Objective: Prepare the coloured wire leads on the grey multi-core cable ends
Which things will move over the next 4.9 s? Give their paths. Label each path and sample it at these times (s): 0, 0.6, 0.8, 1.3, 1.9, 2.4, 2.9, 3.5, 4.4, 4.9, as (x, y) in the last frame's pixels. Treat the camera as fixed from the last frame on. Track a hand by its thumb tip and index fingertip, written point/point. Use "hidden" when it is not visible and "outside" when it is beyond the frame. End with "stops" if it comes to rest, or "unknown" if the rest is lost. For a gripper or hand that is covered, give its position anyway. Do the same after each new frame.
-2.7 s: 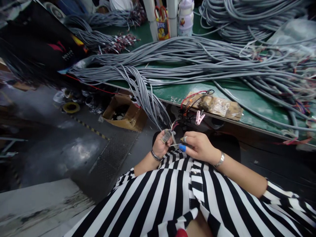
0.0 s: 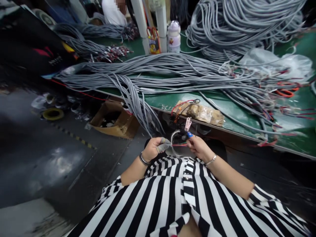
grey multi-core cable with coloured leads: (170, 144) (179, 128) (180, 129) (181, 128) (181, 130) (182, 133) (178, 149) (179, 151) (180, 130) (182, 132)
left hand: (169, 146)/(169, 147) (179, 129)/(178, 129) (181, 130)/(179, 131) (180, 128)/(179, 130) (182, 130)/(179, 133) (183, 134)/(180, 136) (178, 148)/(178, 150) (179, 153)/(178, 154) (180, 131)/(178, 132) (182, 134)/(180, 135)
right hand: (184, 132)/(188, 139) (190, 122)/(186, 131) (189, 121)/(186, 129) (191, 119)/(192, 127) (192, 116)/(187, 126) (194, 117)/(186, 125) (197, 121)/(190, 129) (180, 145)/(186, 148) (193, 115)/(185, 127) (196, 116)/(185, 126)

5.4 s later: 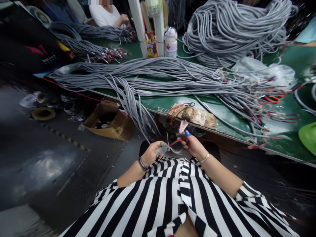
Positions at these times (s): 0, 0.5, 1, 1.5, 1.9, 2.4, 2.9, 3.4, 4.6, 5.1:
grey multi-core cable with coloured leads: (168, 146) (167, 156) (170, 173) (173, 170) (169, 135) (175, 134) (178, 135) (171, 151) (178, 134) (179, 134)
left hand: (166, 149)/(167, 151) (167, 160)/(165, 160) (169, 176)/(168, 178) (167, 175)/(169, 172) (168, 139)/(169, 138) (175, 135)/(175, 136) (179, 137)/(177, 139) (170, 152)/(171, 152) (178, 135)/(177, 138) (179, 136)/(176, 139)
right hand: (186, 131)/(179, 137) (170, 159)/(168, 157) (174, 175)/(173, 175) (190, 165)/(188, 164) (195, 128)/(190, 138) (187, 120)/(183, 130) (188, 120)/(183, 130) (191, 123)/(183, 132) (186, 120)/(180, 127) (187, 120)/(181, 128)

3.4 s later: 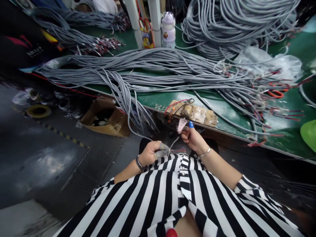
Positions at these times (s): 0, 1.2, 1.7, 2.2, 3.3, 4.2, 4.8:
grey multi-core cable with coloured leads: (169, 150) (176, 133) (177, 133) (175, 138) hidden hidden hidden
grey multi-core cable with coloured leads: hidden hidden hidden hidden hidden (244, 137) (137, 142)
left hand: (168, 152)/(169, 151) (176, 134)/(175, 137) (177, 135)/(175, 138) (173, 142)/(174, 142) (156, 100)/(159, 96) (235, 136)/(232, 134) (154, 145)/(161, 154)
right hand: (190, 121)/(182, 130) (185, 118)/(179, 125) (186, 118)/(180, 126) (190, 120)/(181, 128) (213, 109)/(209, 111) (218, 109)/(211, 110) (212, 113)/(210, 112)

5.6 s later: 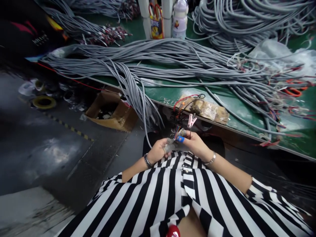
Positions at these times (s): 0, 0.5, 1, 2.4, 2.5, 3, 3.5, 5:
grey multi-core cable with coloured leads: (147, 137) (149, 131) (125, 130) (131, 127) (132, 126) (128, 125) (127, 125) (134, 125)
left hand: (174, 146)/(173, 147) (172, 150)/(173, 149) (171, 137)/(172, 132) (169, 138)/(170, 133) (169, 139)/(170, 134) (168, 139)/(170, 135) (167, 141)/(169, 137) (169, 144)/(177, 141)
right hand: (177, 138)/(178, 138) (175, 133)/(180, 136) (181, 137)/(180, 138) (186, 138)/(191, 140) (187, 138)/(191, 141) (187, 138)/(192, 141) (186, 139)/(191, 142) (184, 137)/(185, 141)

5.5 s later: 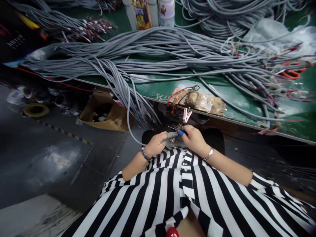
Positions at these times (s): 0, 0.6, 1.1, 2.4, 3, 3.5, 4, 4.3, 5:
grey multi-core cable with coloured leads: (128, 125) (128, 127) (132, 129) (137, 129) (139, 128) (139, 126) (127, 125) (131, 123) (135, 122)
left hand: (165, 141)/(173, 141) (168, 143)/(173, 142) (165, 149)/(168, 149) (164, 137)/(164, 141) (155, 140)/(160, 140) (140, 137)/(146, 139) (171, 141)/(171, 139) (174, 145)/(175, 143) (181, 127)/(178, 125)
right hand: (181, 132)/(183, 136) (178, 135)/(177, 137) (180, 127)/(183, 132) (172, 132)/(173, 128) (170, 142)/(163, 135) (189, 132)/(190, 136) (181, 131)/(184, 138) (175, 134)/(183, 138) (192, 110)/(187, 120)

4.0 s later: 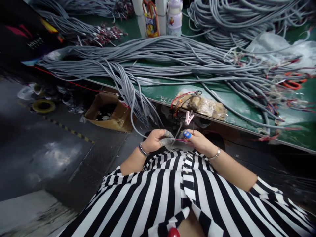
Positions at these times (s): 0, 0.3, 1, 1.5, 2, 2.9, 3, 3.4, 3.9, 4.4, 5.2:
grey multi-core cable with coloured leads: (132, 124) (136, 123) (139, 121) (141, 121) (139, 122) (140, 123) (139, 124) (137, 126) (139, 124) (150, 127) (148, 123)
left hand: (173, 142)/(173, 140) (176, 146)/(176, 144) (183, 129)/(181, 127) (185, 130)/(183, 129) (179, 142)/(179, 140) (178, 136)/(177, 130) (176, 136)/(175, 131) (174, 140)/(177, 137) (173, 139)/(174, 135) (172, 145)/(172, 146) (172, 137)/(174, 137)
right hand: (183, 132)/(185, 140) (177, 135)/(184, 140) (194, 113)/(189, 123) (195, 107)/(188, 118) (199, 111)/(190, 121) (192, 120)/(184, 128) (191, 126)/(187, 133) (188, 138)/(186, 136) (189, 139)/(187, 142) (182, 147)/(174, 140) (198, 120)/(199, 129)

